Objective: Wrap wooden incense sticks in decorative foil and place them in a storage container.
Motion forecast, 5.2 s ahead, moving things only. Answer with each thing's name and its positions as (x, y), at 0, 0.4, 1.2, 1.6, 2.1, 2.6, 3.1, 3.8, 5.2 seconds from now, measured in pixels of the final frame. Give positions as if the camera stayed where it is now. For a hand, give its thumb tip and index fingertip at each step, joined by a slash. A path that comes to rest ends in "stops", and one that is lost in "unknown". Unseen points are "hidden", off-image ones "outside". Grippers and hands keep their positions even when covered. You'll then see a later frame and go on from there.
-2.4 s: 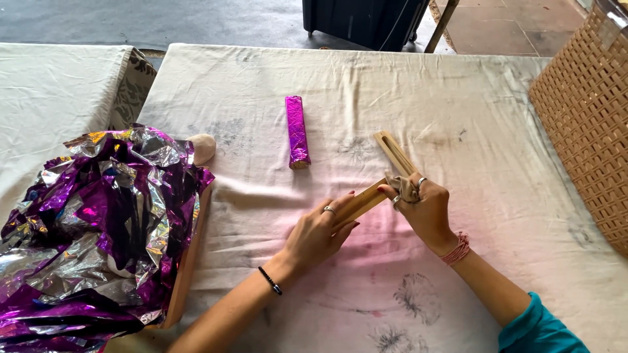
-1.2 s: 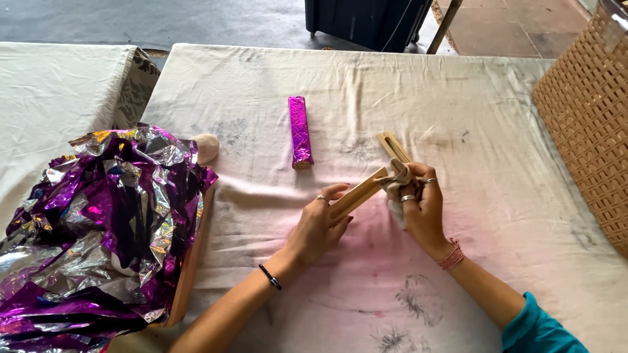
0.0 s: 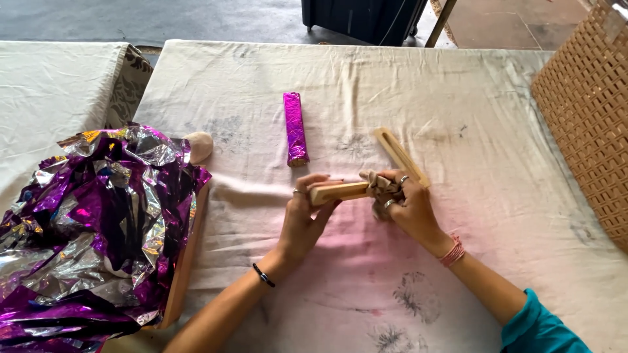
grooved wooden half-cylinder: (345, 191) (321, 186) (352, 207) (347, 207) (355, 190) (355, 200) (360, 189) (357, 195) (364, 193)
beige wiping cloth: (381, 192) (379, 197) (379, 187) (373, 177) (390, 186) (373, 177) (350, 200) (369, 192) (396, 179)
left hand: (338, 202)/(328, 184) (320, 188)/(330, 184) (350, 220)/(356, 191) (344, 205)/(352, 185) (337, 211)/(348, 180) (354, 229)/(347, 181) (349, 226)/(338, 173) (353, 224)/(339, 174) (350, 219)/(343, 176)
right hand: (382, 193)/(376, 175) (384, 206)/(372, 188) (382, 190)/(379, 179) (381, 194)/(366, 181) (392, 190)/(382, 174) (379, 200)/(364, 174) (371, 215)/(346, 203) (382, 205)/(362, 183) (395, 181)/(389, 164)

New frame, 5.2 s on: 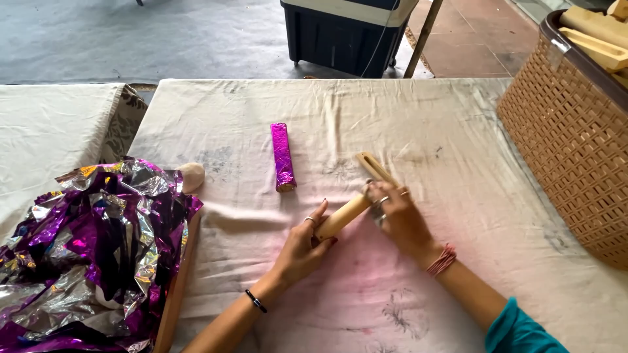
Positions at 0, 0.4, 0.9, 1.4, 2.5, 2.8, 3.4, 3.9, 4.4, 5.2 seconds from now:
grooved wooden half-cylinder: (345, 215) (310, 202) (268, 212) (260, 216) stops
grooved wooden half-cylinder: (380, 174) (380, 174) (379, 179) (331, 216) (341, 214) (341, 214) (337, 220) (337, 215) (341, 210) (340, 219)
beige wiping cloth: (376, 200) (395, 183) (394, 195) (357, 211) (344, 224) (342, 224) (349, 207) (341, 215) (337, 222) (364, 203)
left hand: (334, 240)/(325, 199) (306, 219)/(308, 194) (289, 220)/(264, 220) (309, 212)/(325, 208) (320, 228)/(331, 214) (320, 229)/(331, 215) (326, 236)/(322, 215) (326, 236)/(322, 219) (319, 238)/(322, 225) (332, 245)/(318, 214)
right hand: (375, 202)/(369, 186) (398, 196)/(397, 174) (391, 200)/(394, 184) (359, 221)/(351, 213) (345, 231)/(340, 221) (347, 234)/(338, 222) (355, 223)/(339, 208) (355, 226)/(333, 214) (345, 237)/(333, 215) (372, 216)/(362, 193)

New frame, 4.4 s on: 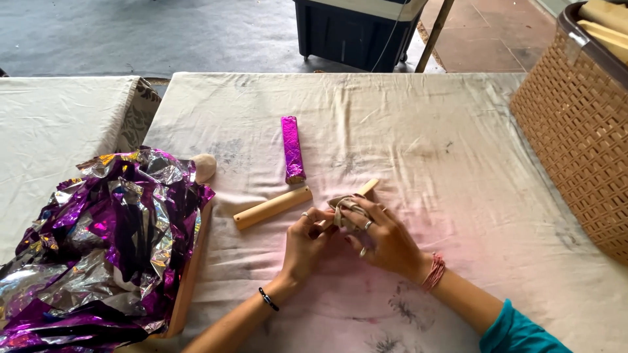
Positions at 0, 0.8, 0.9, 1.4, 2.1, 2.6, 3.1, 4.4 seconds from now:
beige wiping cloth: (347, 215) (375, 197) (358, 213) (377, 195) (392, 193) (362, 212) (365, 200) (384, 200)
left hand: (329, 231)/(332, 218) (342, 238)/(329, 207) (342, 237)/(330, 206) (343, 237)/(329, 207) (334, 229)/(325, 197) (342, 240)/(335, 203) (343, 239)/(331, 199) (344, 232)/(348, 206)
right hand: (355, 230)/(344, 208) (382, 210)/(373, 187) (362, 217)/(354, 206) (385, 207)/(373, 189) (392, 199)/(384, 180) (366, 215)/(358, 209) (377, 214)/(361, 195) (390, 197)/(385, 185)

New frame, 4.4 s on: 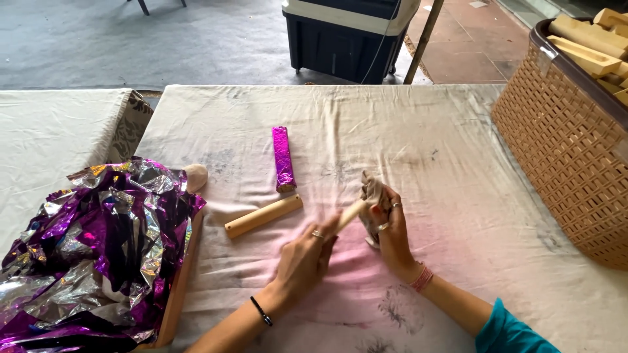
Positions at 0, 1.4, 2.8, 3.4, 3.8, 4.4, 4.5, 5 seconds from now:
beige wiping cloth: (373, 206) (338, 238) (329, 242) (331, 242) (381, 200) (361, 203) (337, 218) (322, 225)
left hand: (334, 238)/(337, 211) (316, 230)/(328, 220) (322, 225)/(328, 222) (319, 225)/(329, 222) (328, 232)/(332, 223) (337, 240)/(330, 223) (333, 235)/(331, 223) (309, 222)/(318, 245)
right hand: (379, 203)/(374, 191) (350, 250)/(330, 233) (343, 259)/(327, 240) (344, 258)/(328, 243) (385, 206)/(375, 201) (375, 210)/(368, 197) (347, 238)/(337, 224) (331, 261)/(323, 225)

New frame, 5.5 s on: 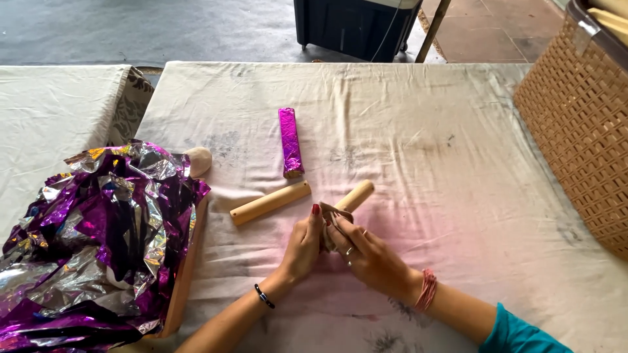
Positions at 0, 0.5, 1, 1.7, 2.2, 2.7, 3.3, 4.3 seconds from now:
grooved wooden half-cylinder: (346, 205) (340, 208) (356, 214) (348, 211) (352, 202) (353, 210) (349, 217) (354, 218)
beige wiping cloth: (334, 220) (375, 194) (394, 189) (353, 209) (346, 201) (380, 201) (379, 197) (450, 174)
left hand: (314, 208)/(338, 225) (311, 202)/(322, 233) (359, 246)/(348, 209) (344, 227)/(339, 203) (335, 215)/(340, 225) (332, 215)/(347, 213) (333, 216)/(345, 221) (338, 224)/(339, 215)
right hand: (340, 242)/(332, 227) (381, 197)/(376, 175) (392, 197)/(385, 184) (380, 218)/(364, 195) (354, 226)/(347, 200) (390, 201)/(385, 176) (383, 207)/(374, 199) (448, 184)/(448, 168)

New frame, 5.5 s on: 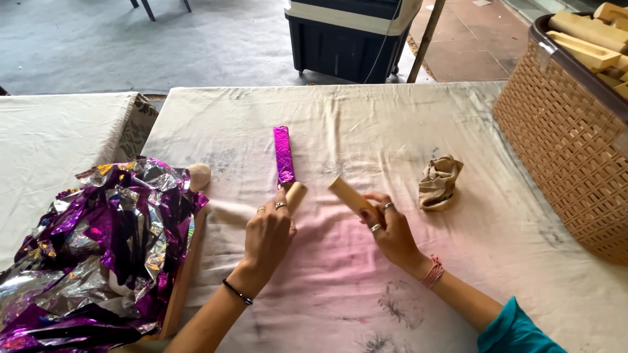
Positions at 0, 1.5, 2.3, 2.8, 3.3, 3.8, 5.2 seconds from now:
grooved wooden half-cylinder: (287, 204) (315, 240) (329, 242) (334, 232) (339, 237) (341, 237) hidden
grooved wooden half-cylinder: (357, 202) (328, 234) (337, 240) (344, 232) (349, 238) (351, 237) hidden
left hand: (286, 219)/(276, 188) (304, 216)/(335, 208) (330, 228)/(338, 214) (339, 244)/(344, 217) (342, 254)/(347, 223) (344, 254)/(349, 225) (236, 231)/(218, 213)
right hand: (361, 215)/(363, 200) (332, 256)/(331, 222) (339, 251)/(340, 218) (343, 257)/(344, 219) (344, 262)/(343, 232) (344, 262)/(345, 237) (284, 215)/(286, 191)

